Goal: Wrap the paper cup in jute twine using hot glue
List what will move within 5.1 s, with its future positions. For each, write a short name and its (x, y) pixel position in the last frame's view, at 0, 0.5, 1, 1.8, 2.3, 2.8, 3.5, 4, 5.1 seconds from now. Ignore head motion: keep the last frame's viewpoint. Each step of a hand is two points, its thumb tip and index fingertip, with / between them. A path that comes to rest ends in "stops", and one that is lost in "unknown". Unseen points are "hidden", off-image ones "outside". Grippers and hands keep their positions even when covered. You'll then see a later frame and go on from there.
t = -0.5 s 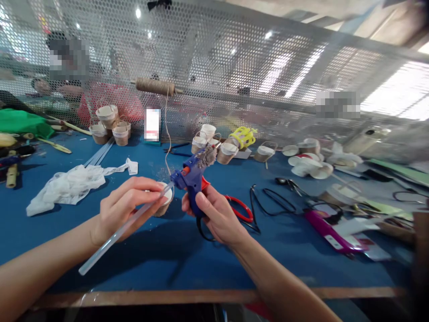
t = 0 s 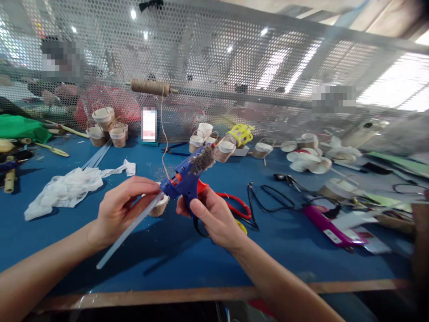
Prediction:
blue hot glue gun: (188, 177) (187, 179) (187, 181) (182, 176) (184, 176) (193, 171) (207, 165) (199, 178) (201, 192)
translucent glue stick: (132, 228) (137, 224) (149, 203) (156, 235) (166, 227) (213, 205) (277, 179) (263, 203) (271, 218)
left hand: (153, 198)/(158, 191) (161, 196)/(153, 210) (162, 199)/(153, 201) (170, 196)/(168, 202) (175, 192)/(171, 203) (184, 180)/(189, 197) (151, 219)/(151, 182) (167, 219)/(162, 191) (154, 197)/(150, 204)
right hand: (192, 198)/(183, 198) (188, 201)/(182, 198) (185, 202)/(183, 206) (179, 197)/(181, 192) (183, 193)/(192, 199) (195, 189)/(197, 187) (201, 186)/(197, 174) (184, 190)/(182, 188) (186, 204)/(188, 206)

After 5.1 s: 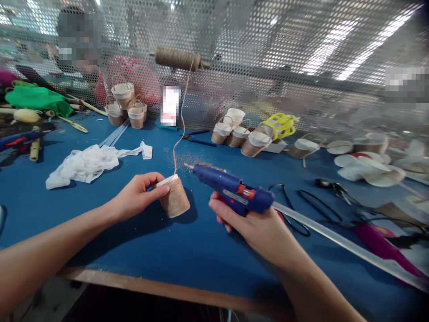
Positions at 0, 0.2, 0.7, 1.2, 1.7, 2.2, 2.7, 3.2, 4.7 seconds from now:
blue hot glue gun: (231, 190) (219, 197) (217, 200) (219, 205) (218, 206) (222, 201) (223, 198) (224, 196) (215, 208)
translucent glue stick: (345, 243) (325, 229) (315, 231) (315, 234) (315, 236) (318, 230) (319, 222) (322, 219) (313, 243)
left hand: (171, 187)/(166, 193) (169, 188)/(167, 192) (171, 190)/(167, 195) (171, 192)/(169, 194) (170, 193)/(167, 194) stops
right hand: (211, 201)/(211, 202) (201, 209)/(203, 212) (198, 212)/(203, 217) (201, 213)/(208, 217) (201, 213)/(206, 214) (202, 212)/(212, 223) (204, 210)/(213, 221) (204, 208)/(214, 220) (198, 215)/(202, 212)

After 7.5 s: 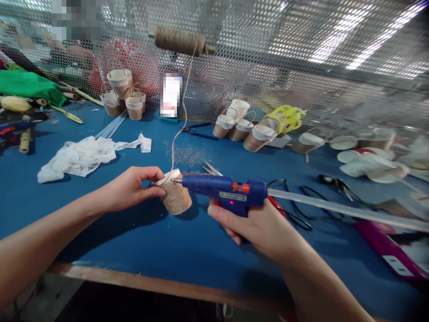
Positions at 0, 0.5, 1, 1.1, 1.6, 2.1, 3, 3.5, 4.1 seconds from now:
blue hot glue gun: (228, 191) (240, 155) (225, 155) (223, 157) (210, 159) (219, 161) (225, 156) stops
translucent glue stick: (345, 209) (301, 163) (264, 160) (258, 161) (262, 178) (260, 173) (258, 166) stops
twine-wrapped paper cup: (175, 192) (174, 191) (174, 192) (175, 192) (175, 195) (176, 197) (177, 198) (179, 207) (177, 207)
jute twine strand: (185, 114) (185, 114) (185, 114) (185, 114) (185, 114) (185, 114) (185, 114) (185, 116) (206, 119)
left hand: (166, 189)/(163, 191) (165, 188)/(165, 190) (166, 189)/(163, 192) (167, 190)/(164, 192) (167, 193)/(164, 195) (168, 194)/(164, 197) (169, 195)/(166, 198) (171, 202)/(169, 204) (173, 202)/(171, 204)
right hand: (205, 206)/(213, 212) (224, 162)/(232, 169) (221, 158)/(224, 158) (221, 158)/(226, 159) (213, 156)/(214, 160) (223, 169)/(227, 167) (226, 189)/(226, 189) (176, 159)/(181, 166) (198, 177)/(203, 188)

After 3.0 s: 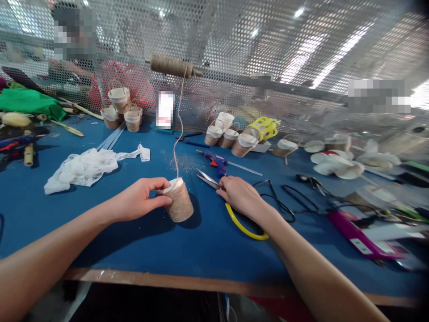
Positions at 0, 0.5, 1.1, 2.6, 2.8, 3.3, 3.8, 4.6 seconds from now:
twine-wrapped paper cup: (178, 200) (181, 208) (179, 208) (187, 210) (187, 209) (186, 213) (186, 210) (184, 214)
jute twine strand: (182, 127) (181, 129) (199, 132) (195, 127) (195, 128) (190, 128) (193, 129) (186, 124)
left hand: (172, 198)/(168, 201) (174, 204)/(172, 206) (176, 204)/(173, 206) (173, 206)/(172, 209) (177, 215)/(178, 208) (184, 207)/(175, 212) (183, 207)/(175, 211) (185, 195)/(174, 203)
right hand: (219, 192)/(220, 191) (177, 166)/(181, 172) (196, 180)/(200, 189) (194, 178)/(191, 187) (193, 180)/(191, 188) (186, 188)/(188, 193) (189, 186)/(193, 192) (180, 184)/(184, 186)

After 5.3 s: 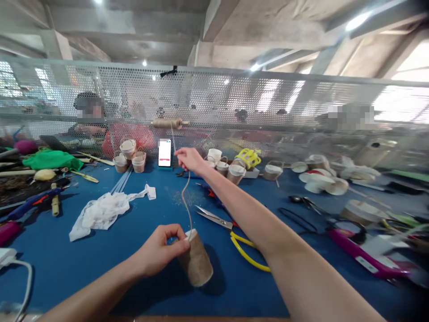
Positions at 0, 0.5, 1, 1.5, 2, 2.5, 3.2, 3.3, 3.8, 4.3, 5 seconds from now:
blue hot glue gun: (208, 190) (208, 190) (217, 194) (213, 193) (222, 199) (230, 228) (230, 237) (229, 237) (230, 233) (231, 231) (229, 229)
translucent glue stick: (240, 199) (240, 199) (254, 202) (247, 201) (271, 198) (296, 228) (301, 243) (301, 244) (301, 240) (301, 234) (298, 233)
twine-wrapped paper cup: (196, 259) (198, 291) (191, 244) stops
jute twine strand: (186, 182) (169, 191) (166, 189) stops
left hand: (194, 241)/(182, 248) (187, 264)/(178, 263) (188, 231)/(178, 239) (183, 237)/(177, 245) (184, 235)/(178, 244) (182, 232)/(178, 240) (184, 239)/(180, 245) (184, 238)/(180, 245) (182, 241)/(179, 245) stops
right hand: (171, 157)/(171, 155) (199, 296)/(191, 294) (215, 195)/(216, 191) (211, 196)/(214, 195) (217, 216)/(216, 215) (221, 239)/(219, 242) (228, 250)/(217, 251) (229, 252)/(218, 250) (230, 245)/(219, 248) (229, 247)/(222, 247) (226, 242)/(222, 244)

